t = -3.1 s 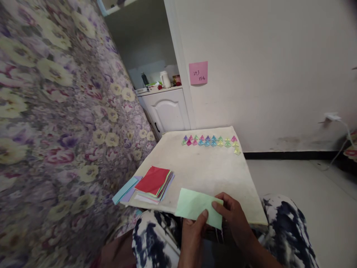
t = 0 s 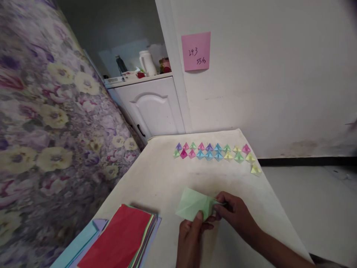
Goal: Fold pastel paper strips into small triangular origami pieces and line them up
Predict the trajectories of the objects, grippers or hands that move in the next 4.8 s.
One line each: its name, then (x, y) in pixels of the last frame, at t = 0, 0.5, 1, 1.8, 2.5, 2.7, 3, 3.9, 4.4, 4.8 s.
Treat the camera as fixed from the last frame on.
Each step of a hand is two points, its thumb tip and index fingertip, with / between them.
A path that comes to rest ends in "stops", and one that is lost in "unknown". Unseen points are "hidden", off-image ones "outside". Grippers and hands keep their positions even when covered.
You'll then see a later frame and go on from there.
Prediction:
light green origami paper: (196, 205) (197, 213) (197, 212) (204, 202) (206, 208) (209, 210) stops
left hand: (203, 212)/(211, 215) (208, 214)/(212, 214) (206, 215)/(205, 209) (203, 213)/(202, 205) (211, 225)/(217, 226) (214, 228)/(220, 231) (218, 229)/(221, 232) (213, 217)/(212, 227) stops
right hand: (215, 206)/(220, 210) (217, 212)/(223, 215) (218, 211)/(217, 197) (220, 210)/(217, 199) (227, 225)/(219, 220) (231, 225)/(226, 226) (233, 228)/(229, 232) (229, 217)/(234, 222) (231, 217)/(234, 222) (232, 217)/(235, 222)

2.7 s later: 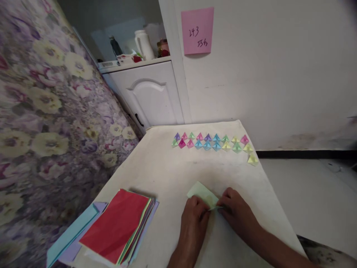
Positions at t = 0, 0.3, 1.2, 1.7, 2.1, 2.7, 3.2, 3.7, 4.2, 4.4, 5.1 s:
left hand: (208, 212)/(213, 214) (211, 213)/(214, 216) (207, 203)/(205, 211) (206, 202)/(204, 210) (206, 202)/(204, 210) (207, 204)/(207, 206) (215, 217)/(221, 204) (219, 221)/(226, 206) (211, 235)/(218, 216) (206, 236)/(214, 217) (201, 240)/(209, 222)
right hand: (224, 210)/(219, 210) (226, 212)/(222, 215) (222, 203)/(227, 207) (224, 203)/(227, 207) (225, 203)/(228, 207) (228, 204)/(230, 206) (237, 205)/(238, 205) (236, 209)/(220, 203) (233, 225)/(214, 213) (230, 224)/(215, 213) (239, 222)/(221, 216)

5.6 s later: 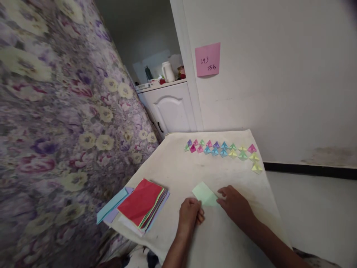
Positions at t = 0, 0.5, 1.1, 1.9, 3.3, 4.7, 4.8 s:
light green origami paper: (206, 195) (206, 194) (209, 197) (208, 205) (211, 210) (214, 214) (213, 212)
left hand: (200, 201)/(200, 204) (210, 201)/(206, 206) (209, 206)/(209, 209) (200, 198)/(204, 191) (207, 207)/(214, 207) (205, 208)/(212, 211) (217, 217)/(219, 220)
right hand: (221, 199)/(219, 195) (218, 199)/(218, 193) (217, 205)/(217, 203) (217, 211)/(216, 212) (217, 211)/(220, 215) (216, 211)/(219, 212) (216, 209)/(219, 211)

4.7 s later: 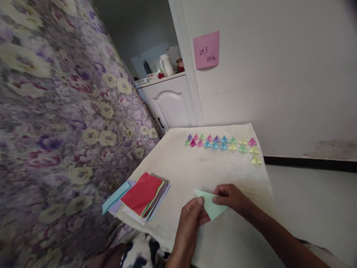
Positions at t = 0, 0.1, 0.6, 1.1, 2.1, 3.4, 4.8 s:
light green origami paper: (211, 204) (211, 202) (212, 199) (211, 201) (209, 199) (206, 199) (214, 217)
left hand: (203, 198)/(210, 202) (214, 207)/(217, 210) (216, 210)/(216, 220) (217, 210)/(215, 210) (212, 204)/(211, 197) (211, 204)/(211, 205) (213, 217)/(216, 223)
right hand: (214, 201)/(217, 202) (214, 200)/(217, 202) (216, 197)/(218, 199) (217, 200)/(219, 201) (222, 198)/(217, 190) (220, 199)/(216, 198) (215, 214)/(213, 218)

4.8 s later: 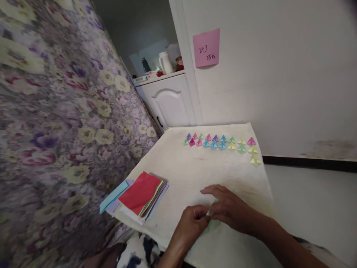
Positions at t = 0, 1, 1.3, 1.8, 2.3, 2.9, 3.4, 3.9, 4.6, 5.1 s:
light green origami paper: (212, 217) (205, 211) (202, 210) (205, 198) (203, 201) (208, 204) (208, 199) (211, 197) (208, 202) (208, 204)
left hand: (211, 217)/(214, 224) (192, 211)/(199, 208) (194, 212)/(202, 207) (198, 200)/(202, 201) (204, 203)/(202, 205) (201, 200)/(202, 209) (215, 209)/(214, 215) (216, 210)/(218, 221) (212, 204)/(215, 198) (210, 205)/(213, 205)
right hand: (213, 214)/(211, 219) (215, 208)/(213, 214) (217, 207)/(215, 214) (219, 201)/(214, 199) (215, 205)/(207, 194) (210, 204)/(211, 206) (213, 201)/(214, 204) (215, 197)/(215, 200) (212, 200)/(215, 203) (216, 196)/(214, 188)

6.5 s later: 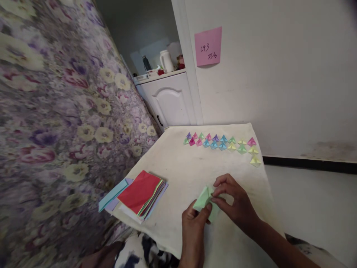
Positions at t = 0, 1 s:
right hand: (217, 197)/(216, 198) (217, 203)/(210, 205)

